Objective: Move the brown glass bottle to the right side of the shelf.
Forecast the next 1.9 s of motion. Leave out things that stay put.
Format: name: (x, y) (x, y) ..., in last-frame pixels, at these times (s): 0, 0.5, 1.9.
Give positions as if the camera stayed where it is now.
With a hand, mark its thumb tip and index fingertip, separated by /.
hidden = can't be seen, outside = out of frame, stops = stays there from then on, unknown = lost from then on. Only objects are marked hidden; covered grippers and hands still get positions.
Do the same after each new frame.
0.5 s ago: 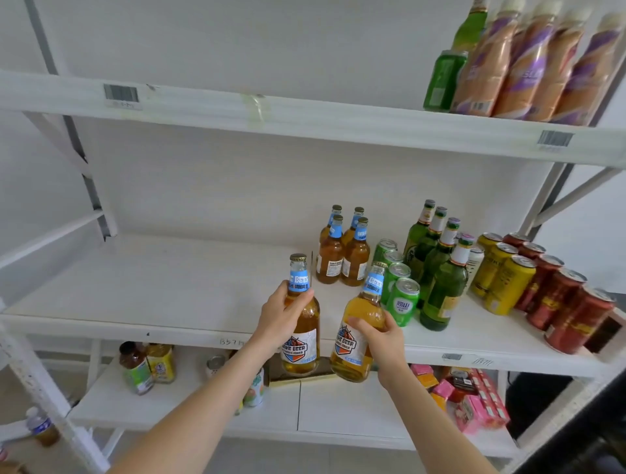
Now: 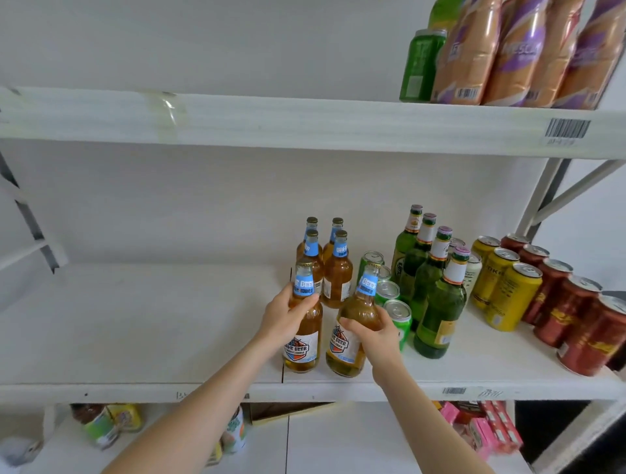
brown glass beer bottle with blue neck label: (302, 327) (304, 299) (307, 296)
brown glass beer bottle with blue neck label: (353, 326) (343, 297) (340, 297)
left hand: (317, 292)/(310, 280) (315, 279)/(312, 268) (307, 315)/(299, 304)
right hand: (340, 321)/(364, 303) (328, 299)/(350, 280) (332, 321)/(349, 297)

